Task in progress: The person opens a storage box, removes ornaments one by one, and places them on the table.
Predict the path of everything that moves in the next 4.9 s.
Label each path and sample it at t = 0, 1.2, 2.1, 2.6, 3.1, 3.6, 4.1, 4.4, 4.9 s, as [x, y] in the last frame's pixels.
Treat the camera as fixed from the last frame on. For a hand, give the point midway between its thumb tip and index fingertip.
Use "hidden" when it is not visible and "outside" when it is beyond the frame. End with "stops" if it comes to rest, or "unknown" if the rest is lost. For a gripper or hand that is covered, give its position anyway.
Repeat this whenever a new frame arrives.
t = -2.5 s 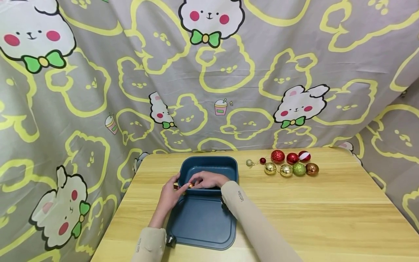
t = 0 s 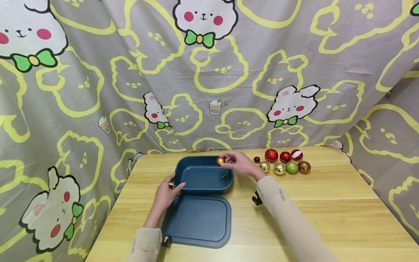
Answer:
small shiny orange-gold ball ornament: [221, 161] [246, 163] [251, 163] [251, 164] [251, 165] stops
right hand: [220, 163] [246, 166] [251, 166] [252, 167] [252, 167] [252, 168] [253, 168] [253, 167] [255, 161]

